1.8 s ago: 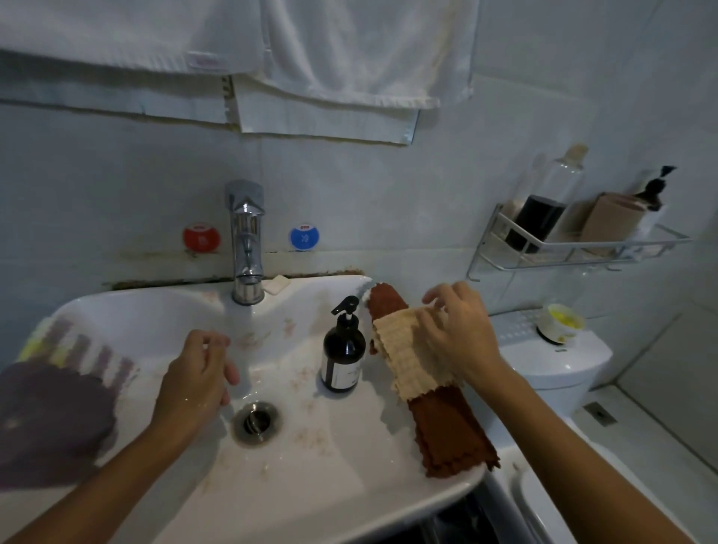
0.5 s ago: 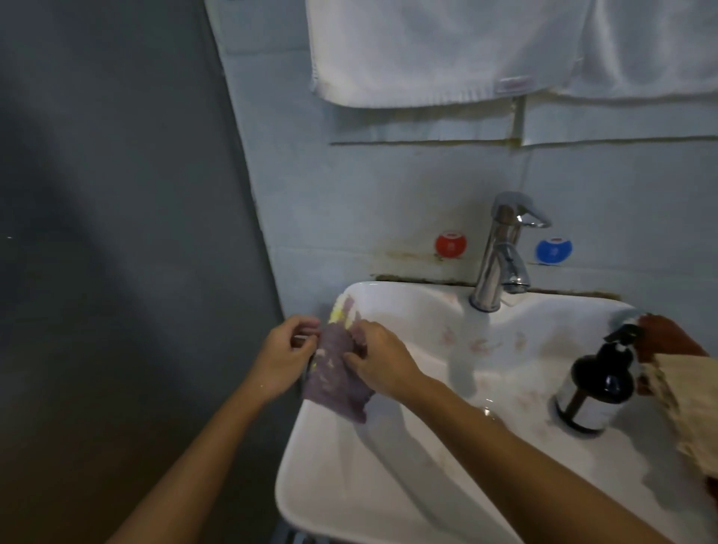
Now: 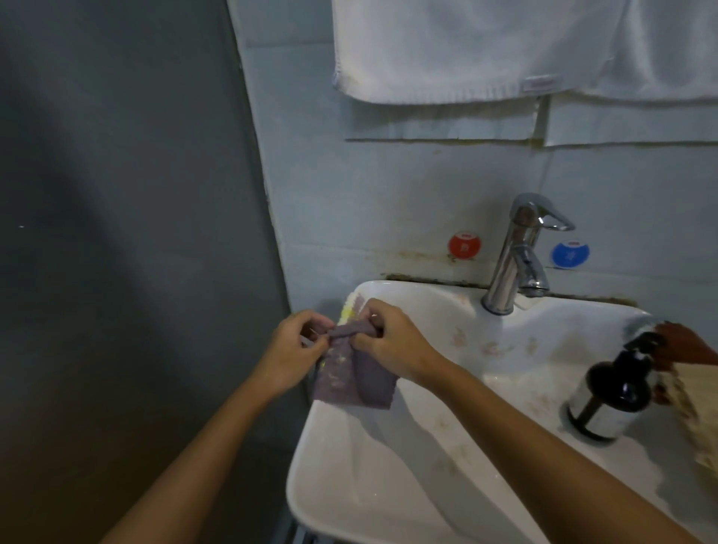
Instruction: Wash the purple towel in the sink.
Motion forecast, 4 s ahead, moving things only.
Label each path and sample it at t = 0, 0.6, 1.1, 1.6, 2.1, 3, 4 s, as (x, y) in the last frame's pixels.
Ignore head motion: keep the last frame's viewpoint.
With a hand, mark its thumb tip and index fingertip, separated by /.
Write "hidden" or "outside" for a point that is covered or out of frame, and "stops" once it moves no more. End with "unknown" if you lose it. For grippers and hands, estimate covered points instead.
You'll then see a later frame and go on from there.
purple towel: (352, 370) (457, 398) (507, 381) (491, 370) (507, 367) (516, 376) (514, 391)
left hand: (328, 338)/(333, 327) (474, 354)/(459, 373) (495, 331)/(506, 338) (460, 326)/(483, 339) (457, 315)/(483, 302) (522, 363)/(513, 320) (512, 395)/(520, 347)
right hand: (356, 339)/(363, 334) (481, 347)/(466, 335) (509, 329)/(510, 352) (517, 324)/(507, 334) (516, 321)/(513, 323) (581, 229)/(581, 201) (579, 201)/(569, 193)

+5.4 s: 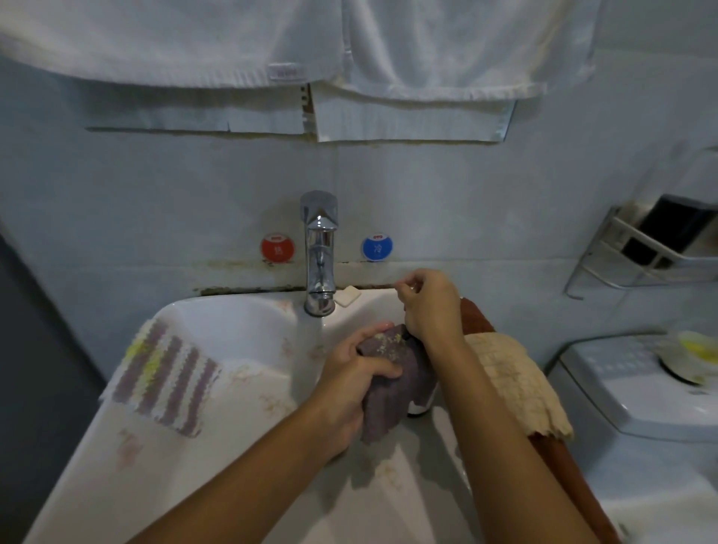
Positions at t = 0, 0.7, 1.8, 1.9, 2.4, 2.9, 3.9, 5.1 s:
purple towel: (395, 381) (326, 384) (287, 392) (291, 384) (295, 368) (322, 345) (310, 356) (320, 347)
left hand: (401, 375)/(398, 327) (322, 386)/(328, 328) (264, 397)/(280, 360) (270, 377)/(265, 388) (245, 321)/(276, 341) (308, 340)/(329, 352) (300, 339)/(324, 352) (301, 334)/(323, 346)
right hand: (401, 280)/(399, 285) (378, 274)/(377, 285) (338, 323)/(327, 325) (351, 313)/(338, 316) (335, 314)/(334, 343) (323, 341)/(314, 351) (310, 340)/(297, 355) (312, 336)/(303, 347)

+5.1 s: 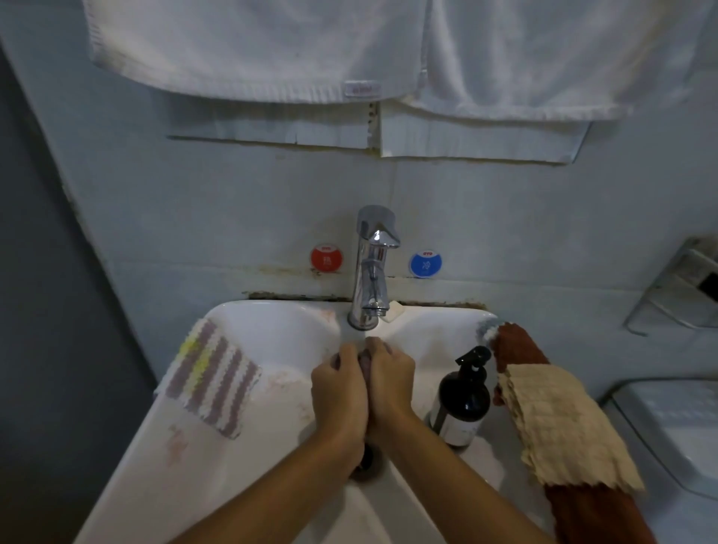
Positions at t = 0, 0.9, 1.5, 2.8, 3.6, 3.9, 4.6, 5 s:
purple towel: (365, 362) (347, 369) (356, 357) (364, 394) (361, 382) (358, 435) (365, 437) (360, 441)
left hand: (346, 347)/(368, 361) (341, 349)/(362, 363) (342, 353)/(365, 366) (332, 305)/(326, 325) (320, 325)/(347, 334) (343, 342)/(360, 363) (353, 344)/(369, 358) (350, 346)/(367, 361)
right hand: (356, 349)/(347, 361) (350, 355)/(337, 367) (349, 350)/(337, 367) (360, 321)/(337, 331) (390, 315)/(371, 335) (361, 331)/(347, 361) (360, 343)/(347, 359) (354, 343)/(343, 363)

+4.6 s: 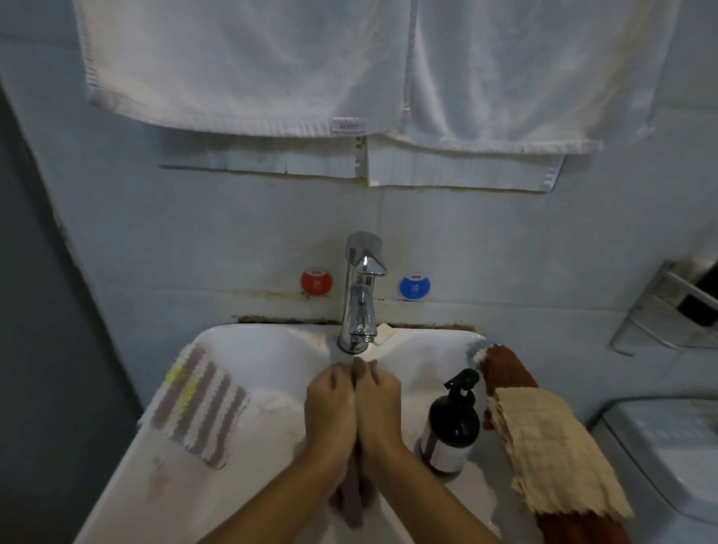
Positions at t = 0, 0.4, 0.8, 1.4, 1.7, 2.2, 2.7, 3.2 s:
purple towel: (355, 466) (349, 470) (350, 469) (350, 472) (349, 485) (351, 486) (351, 488) (354, 389)
left hand: (342, 369)/(358, 383) (339, 371)/(356, 387) (340, 369)/(357, 386) (345, 366)/(359, 387) (343, 371)/(361, 389) (344, 363)/(364, 380) (344, 367)/(362, 385) (331, 332)/(341, 349)
right hand: (349, 368)/(336, 385) (343, 368)/(332, 388) (350, 365)/(336, 384) (349, 366)/(335, 389) (347, 367)/(335, 387) (348, 357)/(336, 378) (350, 357)/(339, 378) (372, 367)/(358, 384)

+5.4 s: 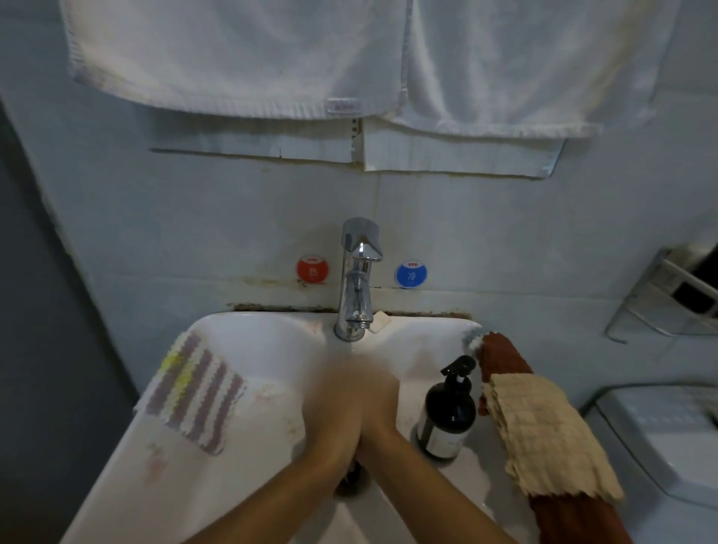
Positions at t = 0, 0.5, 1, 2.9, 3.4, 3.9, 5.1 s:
purple towel: hidden hidden hidden (340, 375) (349, 458) (343, 411) (350, 367)

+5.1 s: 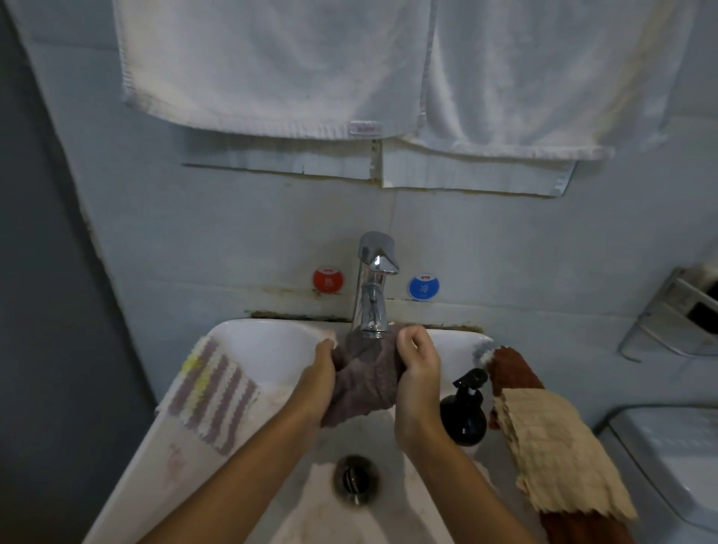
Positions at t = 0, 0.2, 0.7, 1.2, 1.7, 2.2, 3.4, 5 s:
purple towel: (363, 376) (358, 371) (353, 376) (350, 392) (358, 389) (367, 375) (358, 402) (368, 408)
left hand: (327, 340)/(358, 363) (321, 338)/(344, 345) (362, 361)/(369, 372) (338, 362)/(347, 376) (338, 362)/(350, 377) (347, 361)/(360, 375) (348, 365)/(361, 380) (335, 371)/(349, 376)
right hand: (404, 330)/(390, 345) (387, 334)/(374, 355) (359, 371)/(351, 382) (357, 368)/(344, 387) (357, 370)/(347, 380) (367, 364)/(361, 378) (364, 371)/(349, 381) (381, 270)/(389, 266)

